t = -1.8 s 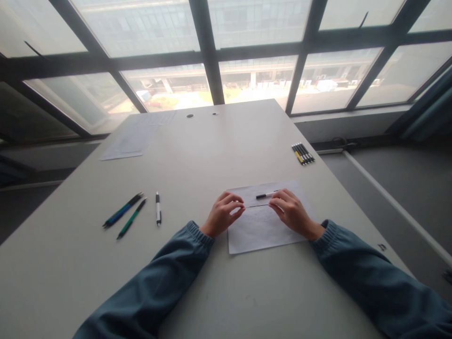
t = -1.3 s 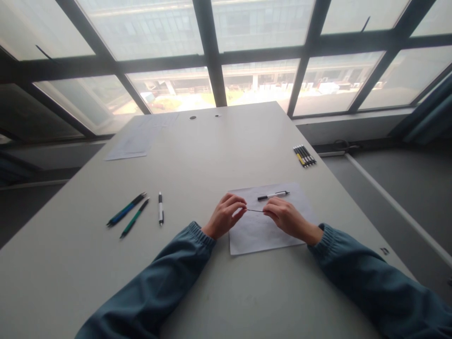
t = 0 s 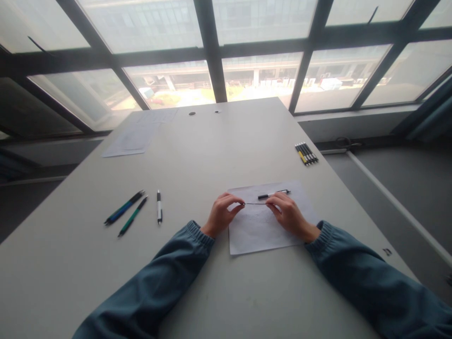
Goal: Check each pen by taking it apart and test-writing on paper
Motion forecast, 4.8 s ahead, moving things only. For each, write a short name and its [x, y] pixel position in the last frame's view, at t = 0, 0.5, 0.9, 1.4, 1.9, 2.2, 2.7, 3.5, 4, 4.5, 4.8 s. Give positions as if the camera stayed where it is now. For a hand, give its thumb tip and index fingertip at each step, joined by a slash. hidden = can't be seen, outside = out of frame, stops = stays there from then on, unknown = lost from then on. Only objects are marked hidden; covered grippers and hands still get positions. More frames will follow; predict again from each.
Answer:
white pen with black grip: [273, 194] [273, 194] [273, 194] [273, 194] [273, 194] [274, 200] [276, 196] [271, 198] [264, 204] stops
thin pen refill: [256, 203] [257, 205] [257, 209] [256, 208] [250, 201] [242, 195] [241, 192] [246, 200] hidden hidden hidden
left hand: [244, 206]/[244, 205] [246, 208]/[250, 206] [249, 213]/[250, 210] [246, 210]/[247, 211] [241, 204]/[241, 206] [233, 199]/[234, 200] [231, 196]/[231, 198] [237, 202]/[237, 203] [243, 207]/[245, 209] stops
right hand: [269, 204]/[267, 208] [269, 206]/[265, 208] [267, 209]/[265, 213] [266, 210]/[264, 212] [277, 197]/[271, 191] [276, 199]/[274, 200] [277, 196]/[276, 197] [274, 199]/[273, 200] [267, 206]/[266, 207] [266, 208]/[265, 209] [265, 209]/[265, 211]

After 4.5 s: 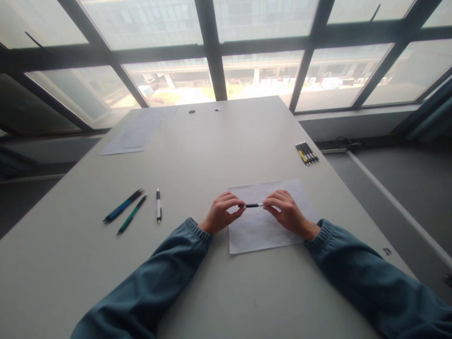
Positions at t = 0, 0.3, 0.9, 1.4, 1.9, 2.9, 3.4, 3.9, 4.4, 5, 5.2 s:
left hand: [244, 208]/[246, 207] [245, 209]/[247, 208] [245, 207]/[244, 204] [247, 209]/[244, 206] [247, 210]/[246, 207] [244, 206]/[240, 211] [246, 208]/[244, 206] [242, 204]/[238, 215] [246, 208]/[244, 208] stops

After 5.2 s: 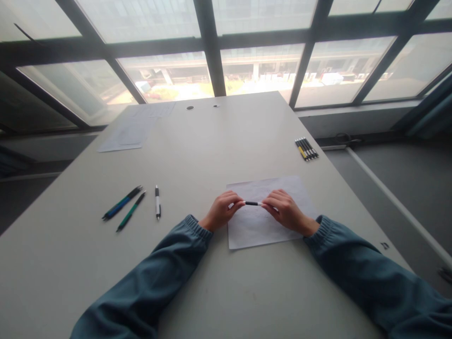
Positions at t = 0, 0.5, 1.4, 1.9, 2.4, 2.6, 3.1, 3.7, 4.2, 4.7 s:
white pen with black grip: [261, 204] [261, 203] [277, 188] [287, 195] [288, 191] [285, 185] [282, 201] [280, 201] [279, 202] [278, 197]
left hand: [245, 204]/[243, 207] [245, 205]/[245, 202] [240, 209]/[247, 206] [237, 196]/[241, 201] [242, 202]/[247, 194] [242, 202]/[246, 194] [241, 203]/[246, 199] [241, 201]/[245, 199] [241, 200]/[245, 199] [239, 197]/[243, 192]
right hand: [263, 206]/[263, 207] [262, 208]/[264, 206] [286, 178]/[284, 181] [298, 172]/[298, 188] [300, 172]/[281, 181] [298, 171]/[280, 181] [266, 198]/[266, 200] [266, 197]/[267, 201] [266, 197]/[268, 201] [269, 196]/[265, 192]

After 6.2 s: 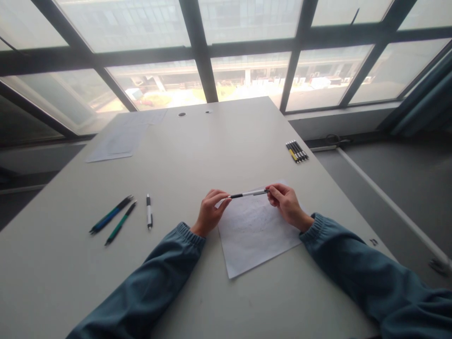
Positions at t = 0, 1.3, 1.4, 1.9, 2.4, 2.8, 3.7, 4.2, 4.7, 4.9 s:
white pen with black grip: [249, 194] [286, 167] [287, 167] [285, 162] [287, 154] stops
left hand: [230, 200]/[232, 199] [212, 191]/[213, 180] [212, 191]/[213, 181] [211, 191]/[216, 182] [214, 193]/[224, 191] [223, 200]/[232, 207] [226, 202]/[234, 209] [227, 202]/[233, 210] stops
right hand: [270, 188]/[266, 190] [298, 174]/[298, 177] [299, 175]/[299, 177] [294, 173]/[295, 176] [294, 165]/[294, 168] stops

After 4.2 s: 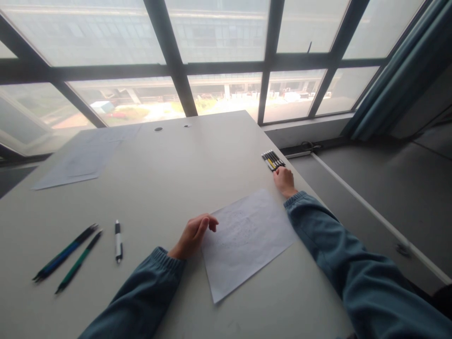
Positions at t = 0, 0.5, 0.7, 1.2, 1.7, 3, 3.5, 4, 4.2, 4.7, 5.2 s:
white sheet of paper: [244, 239] [244, 239] [244, 239] [244, 239] [244, 239] [244, 239] [244, 239] [244, 239] [233, 239] [225, 233] [216, 234]
white pen with black grip: [118, 242] [118, 242] [118, 242] [118, 242] [118, 242] [118, 242] [118, 242] [118, 242] [118, 242] [117, 236] [143, 231]
left hand: [209, 219]/[217, 227] [212, 220]/[218, 230] [212, 220]/[218, 230] [213, 220]/[219, 230] [213, 220]/[219, 231] [214, 220]/[219, 230] [213, 220]/[219, 230] [210, 223]/[211, 225] [189, 221]/[192, 220] [130, 232]/[126, 226] [147, 225]/[149, 216]
right hand: [276, 172]/[275, 174] [274, 172]/[275, 175] [275, 172]/[275, 174] [274, 172]/[275, 175] [275, 172]/[275, 175] [275, 171]/[275, 174] [277, 172]/[276, 175] [257, 199]/[254, 198] [254, 202]/[252, 200] [252, 192]/[252, 194] [258, 186]/[258, 191]

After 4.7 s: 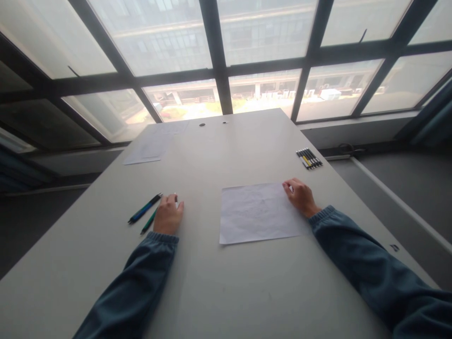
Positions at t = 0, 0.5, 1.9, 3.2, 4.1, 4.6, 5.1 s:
white sheet of paper: [262, 213] [253, 212] stops
white pen with black grip: [175, 202] [193, 202] [249, 184] stops
left hand: [182, 201]/[179, 197] [195, 198]/[195, 192] [234, 190]/[235, 185] stops
right hand: [285, 185]/[284, 187] [292, 179]/[290, 184] [267, 185]/[267, 184] stops

